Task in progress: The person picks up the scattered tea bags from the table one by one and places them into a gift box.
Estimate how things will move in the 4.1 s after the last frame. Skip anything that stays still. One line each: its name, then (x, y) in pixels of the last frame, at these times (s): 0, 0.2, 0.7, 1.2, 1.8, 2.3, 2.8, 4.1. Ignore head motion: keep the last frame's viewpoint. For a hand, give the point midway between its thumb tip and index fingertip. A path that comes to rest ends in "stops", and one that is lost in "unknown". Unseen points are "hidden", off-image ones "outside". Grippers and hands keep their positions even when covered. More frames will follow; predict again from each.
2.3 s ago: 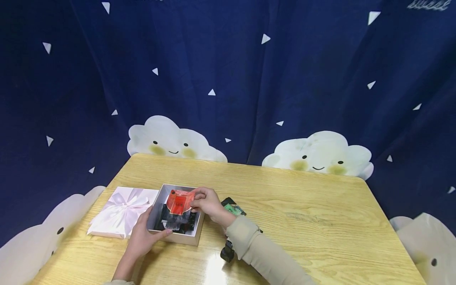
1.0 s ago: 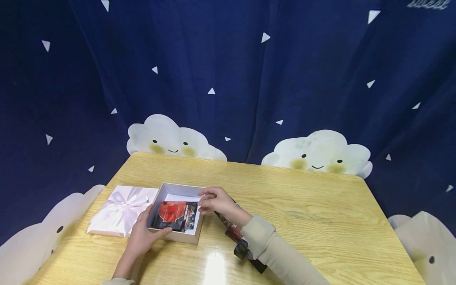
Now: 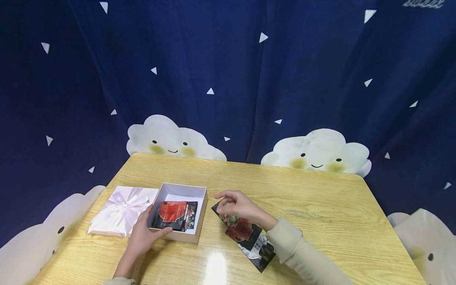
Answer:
green and black tea bag: (225, 215) (225, 215) (225, 215) (225, 215) (225, 215) (227, 207) (228, 208) (233, 199)
right hand: (218, 203) (224, 203) (235, 201) (233, 205) (232, 204) (232, 206) (233, 208) (239, 190)

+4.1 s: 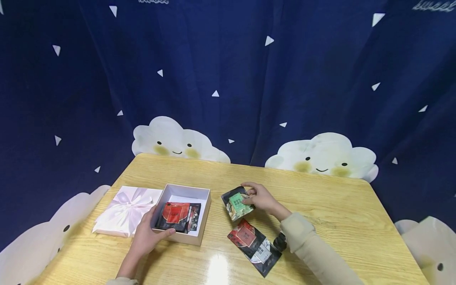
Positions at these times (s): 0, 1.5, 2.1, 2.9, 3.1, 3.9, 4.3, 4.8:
green and black tea bag: (237, 203) (203, 199) (190, 205) (180, 210) (178, 214) (175, 216) stops
right hand: (243, 193) (210, 188) (195, 194) (186, 200) (187, 201) (198, 201) (206, 201) (221, 201)

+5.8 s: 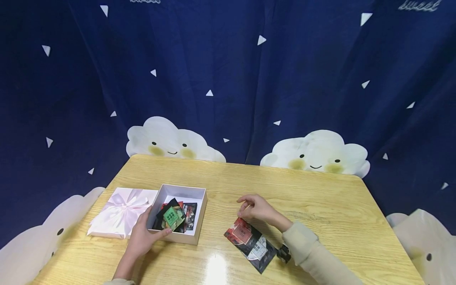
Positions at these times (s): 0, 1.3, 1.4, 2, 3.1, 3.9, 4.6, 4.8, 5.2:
red patterned tea bag: (242, 234) (243, 235) (243, 234) (245, 228) (236, 212) (207, 198) (183, 201) (179, 203) (177, 207)
right hand: (240, 208) (255, 233) (255, 233) (257, 218) (250, 204) (221, 190) (197, 193) (194, 194) (192, 199)

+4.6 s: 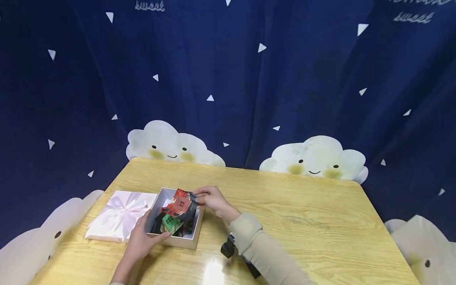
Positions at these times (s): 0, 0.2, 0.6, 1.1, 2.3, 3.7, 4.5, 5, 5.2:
red patterned tea bag: (182, 205) (178, 206) (176, 210) (173, 213) stops
white and black tea bag: (254, 271) (254, 271) (254, 271) (254, 271) (254, 271) (254, 271) (260, 255) (261, 248) (261, 243)
right hand: (196, 197) (193, 198) (191, 203) (199, 203) (230, 211) (260, 243) (260, 246) (262, 242) (264, 237)

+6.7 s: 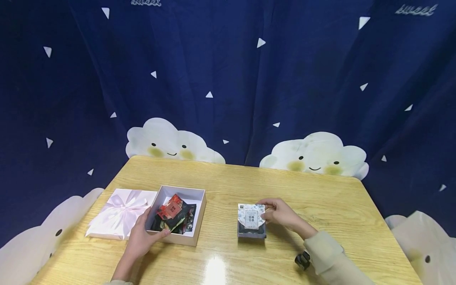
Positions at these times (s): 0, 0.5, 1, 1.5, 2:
white and black tea bag: (252, 220) (238, 209) (221, 197) (203, 196) (188, 204)
right hand: (260, 210) (248, 200) (231, 190) (214, 189) (200, 195)

